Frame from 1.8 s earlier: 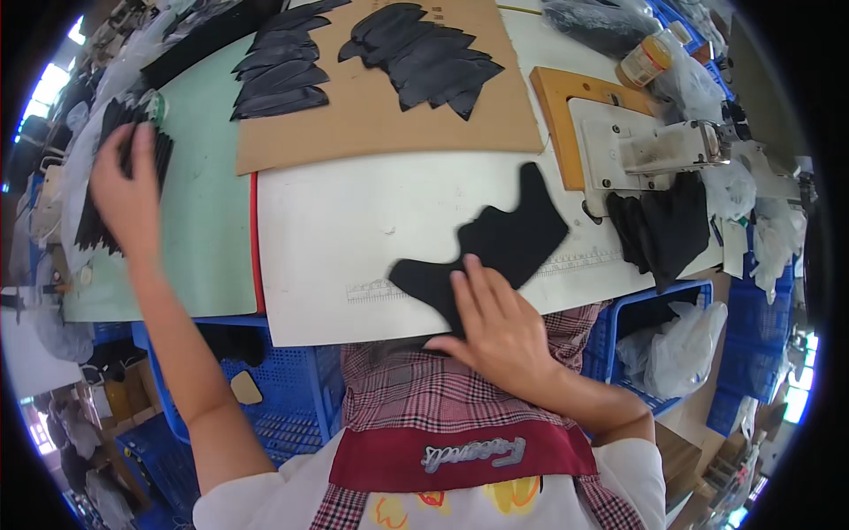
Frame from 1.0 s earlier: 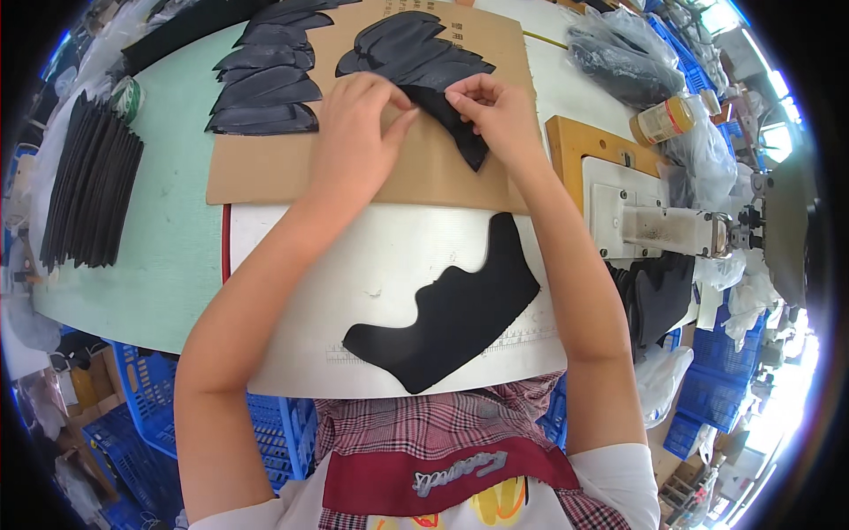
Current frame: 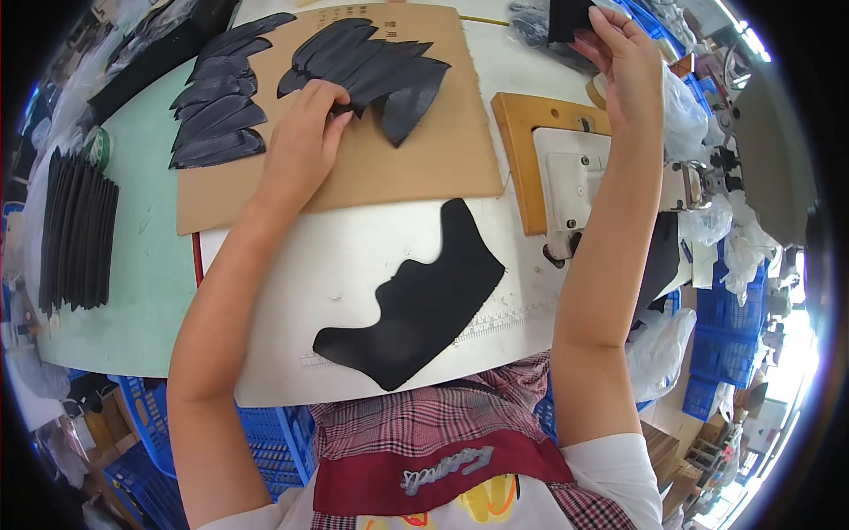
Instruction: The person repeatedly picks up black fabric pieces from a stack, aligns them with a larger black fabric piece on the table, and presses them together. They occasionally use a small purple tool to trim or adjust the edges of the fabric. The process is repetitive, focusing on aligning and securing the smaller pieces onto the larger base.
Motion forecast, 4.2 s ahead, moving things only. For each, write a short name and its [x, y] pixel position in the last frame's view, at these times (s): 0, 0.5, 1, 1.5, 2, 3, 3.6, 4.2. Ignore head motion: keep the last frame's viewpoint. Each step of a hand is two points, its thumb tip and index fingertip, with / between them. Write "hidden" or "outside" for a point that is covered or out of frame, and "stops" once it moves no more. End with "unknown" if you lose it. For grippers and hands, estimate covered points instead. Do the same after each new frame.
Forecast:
large black contoured fabric panel: [424, 305] [424, 305] [424, 305] [424, 305] [445, 302] [431, 306] stops
small black half-oval fabric piece: [570, 19] [552, 131] [438, 117] [536, 112] [529, 271] [475, 351] [455, 347] [439, 331]
small black half-oval fabric piece: hidden [379, 112] [382, 135] [341, 156] [344, 175] stops
left hand: [347, 114]/[345, 99] [382, 112]/[359, 92] [351, 127]/[344, 140] [284, 151]/[279, 150] [425, 359]/[433, 296] [395, 339]/[396, 343] [380, 354]/[378, 341] [377, 336]/[370, 320]
right hand: [592, 15]/[589, 14] [599, 121]/[579, 108] [475, 93]/[466, 95] [560, 107]/[552, 100] [576, 260]/[578, 243] [533, 305]/[534, 287] [512, 315]/[516, 296] [485, 293]/[489, 276]

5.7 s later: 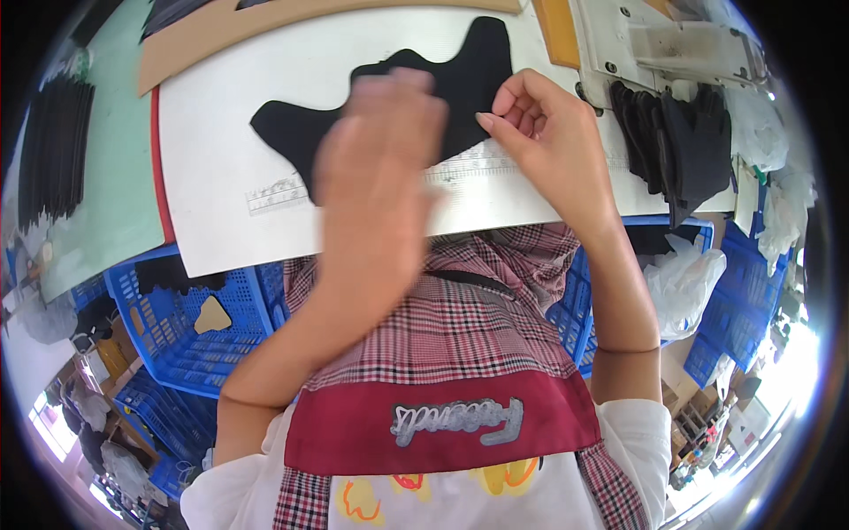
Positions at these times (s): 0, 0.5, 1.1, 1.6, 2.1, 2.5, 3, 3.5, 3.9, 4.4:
large black contoured fabric panel: [438, 106] [438, 106] [696, 145] stops
large black contoured fabric panel: hidden hidden [416, 192] [496, 139] [442, 161] [396, 96] [380, 91] stops
small black half-oval fabric piece: outside outside outside outside outside outside [539, 80] [394, 106] [351, 84] [377, 111]
left hand: [441, 189]/[427, 111] [402, 267]/[349, 157] [346, 224]/[378, 176] unknown
right hand: [488, 120]/[504, 113] [410, 233]/[437, 134] [683, 174]/[693, 157] [445, 207]/[453, 149] [330, 13]/[318, 1] outside [574, 94]/[575, 59] [491, 100]/[501, 99] [488, 75]/[499, 65] [475, 99]/[481, 88]

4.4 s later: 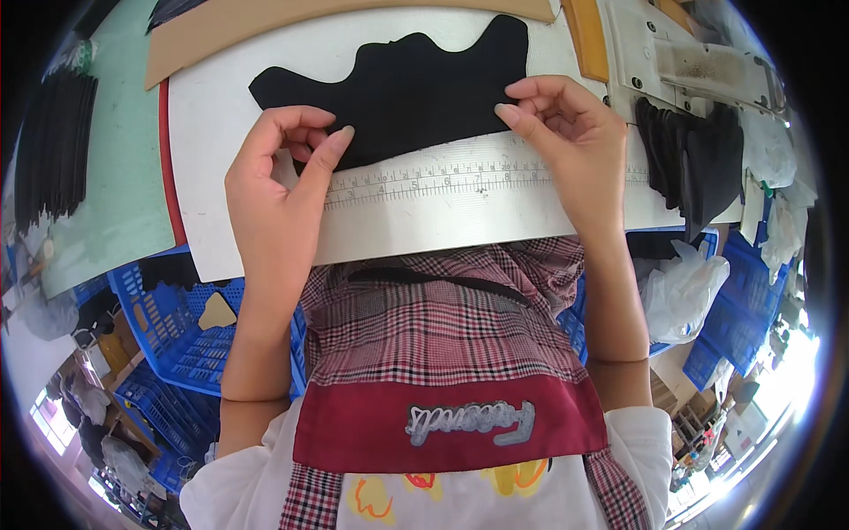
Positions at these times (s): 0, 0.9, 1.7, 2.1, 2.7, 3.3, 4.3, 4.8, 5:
large black contoured fabric panel: [712, 166] [712, 166] [712, 166] [712, 166] [714, 166] [790, 239] [631, 130] [516, 118] [535, 108]
small black half-oval fabric piece: [418, 122] [408, 116] [212, 93] [227, 84] [254, 63] [232, 127] stops
left hand: [345, 137]/[331, 129] [308, 134]/[290, 135] [121, 146]/[112, 153] [170, 95]/[178, 92] [173, 89]/[183, 84] [191, 119]/[173, 109] [544, 190]/[525, 65] [419, 50]/[451, 56] [424, 87]/[410, 61]
right hand: [506, 110]/[511, 99] [528, 95]/[532, 87] [469, 160]/[470, 91] [643, 191]/[668, 166] [706, 196]/[712, 176] unknown

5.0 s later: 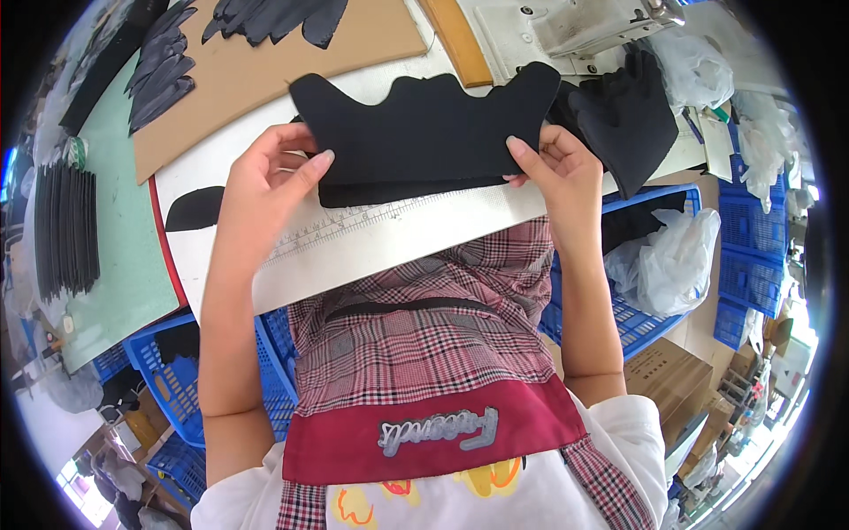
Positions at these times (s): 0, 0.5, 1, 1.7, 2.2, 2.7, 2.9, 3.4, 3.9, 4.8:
large black contoured fabric panel: [424, 132] [414, 162] [411, 138] [419, 135] [405, 129] [374, 159] [401, 122] [426, 101] [388, 160] [377, 130]
large black contoured fabric panel: [405, 189] [418, 132] [409, 125] [417, 119] [404, 115] [369, 153] [394, 121] [411, 102] [382, 161] [360, 134]
left hand: [327, 148]/[319, 129] [332, 138]/[313, 123] [330, 162]/[298, 119] [346, 159]/[325, 129] [320, 146]/[303, 131] [327, 123]/[320, 85] [331, 116]/[340, 74] [354, 141]/[386, 117] [320, 147]/[323, 122] [396, 183]/[373, 145]
right hand: [511, 140]/[515, 147] [502, 165]/[510, 162] [496, 152]/[514, 132] [498, 150]/[512, 135] [484, 146]/[522, 85] [413, 141]/[416, 94] [440, 101]/[427, 93] [452, 65]/[432, 70] [399, 127]/[400, 112] [411, 104]/[411, 76]

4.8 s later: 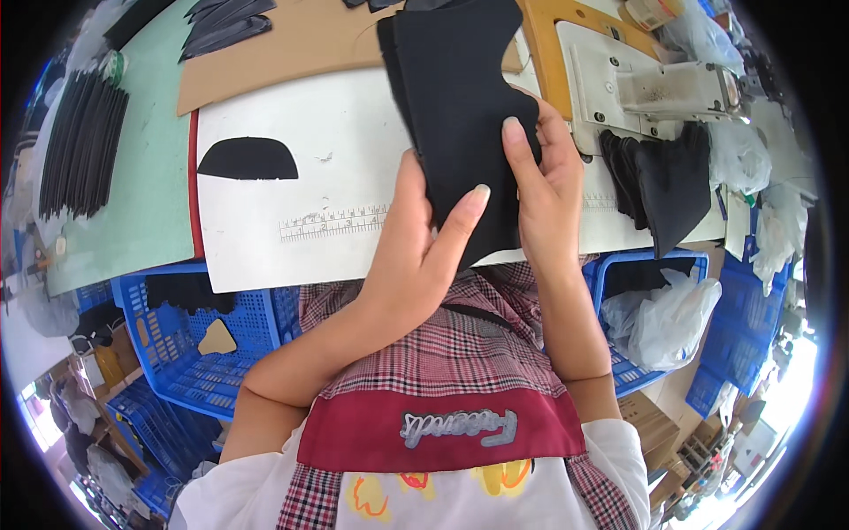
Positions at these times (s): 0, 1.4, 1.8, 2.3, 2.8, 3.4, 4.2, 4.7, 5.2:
large black contoured fabric panel: [464, 132] [491, 173] [523, 168] [521, 134] [548, 153] [552, 164] [542, 185] [543, 192] [549, 196]
large black contoured fabric panel: [454, 132] [488, 167] [521, 161] [521, 123] [549, 141] [552, 150] [542, 175] [543, 183] [548, 189]
purple thread snips: [722, 203] [722, 203] [722, 203] [722, 203] [714, 194] [743, 263] [622, 173] [610, 183] [608, 190]
left hand: [480, 191]/[458, 147] [425, 199]/[434, 178] [464, 182]/[455, 167] [432, 146]/[435, 119] [493, 143]/[480, 131] [494, 158]/[484, 137] [490, 190]/[516, 159] [499, 197]/[525, 167] [506, 201]/[535, 172]
right hand: [507, 120]/[506, 92] [573, 125]/[547, 97] [627, 139]/[601, 115] [714, 218]/[729, 207] [709, 210]/[715, 200] [744, 265]/[743, 256] [608, 198]/[652, 172] [602, 207]/[644, 181] [600, 206]/[642, 184]

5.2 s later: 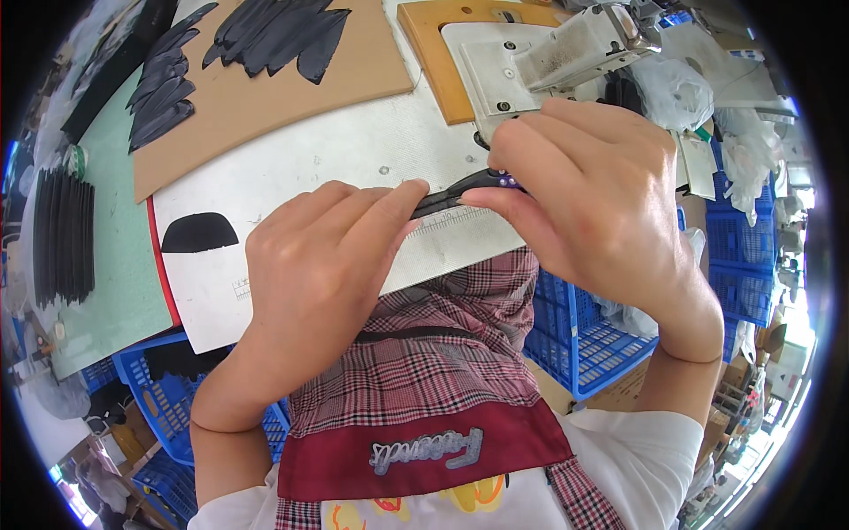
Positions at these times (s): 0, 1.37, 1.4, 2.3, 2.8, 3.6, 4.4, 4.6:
large black contoured fabric panel: [438, 205] [447, 217] [450, 217] [467, 262] [467, 255] [471, 275] [481, 253] [480, 253]
large black contoured fabric panel: [435, 199] [442, 196] [445, 196] [461, 243] [464, 240] [469, 257] [476, 238] [475, 240]
purple thread snips: [494, 180] [535, 180] [525, 180] [519, 192] [527, 198] [524, 213] [539, 205] [526, 209]
left hand: [399, 222]/[415, 187] [416, 221]/[405, 192] [420, 222]/[409, 194] [441, 249]/[441, 221] [438, 249]/[448, 220] [451, 249]/[458, 222] [459, 244]/[456, 213] [455, 244]/[455, 211]
right hand: [492, 199]/[525, 162] [513, 191]/[540, 178] [509, 192]/[537, 177] [505, 213]/[531, 183] [518, 217]/[547, 186] [495, 226]/[519, 210] [506, 213]/[528, 200] [505, 221]/[533, 199]

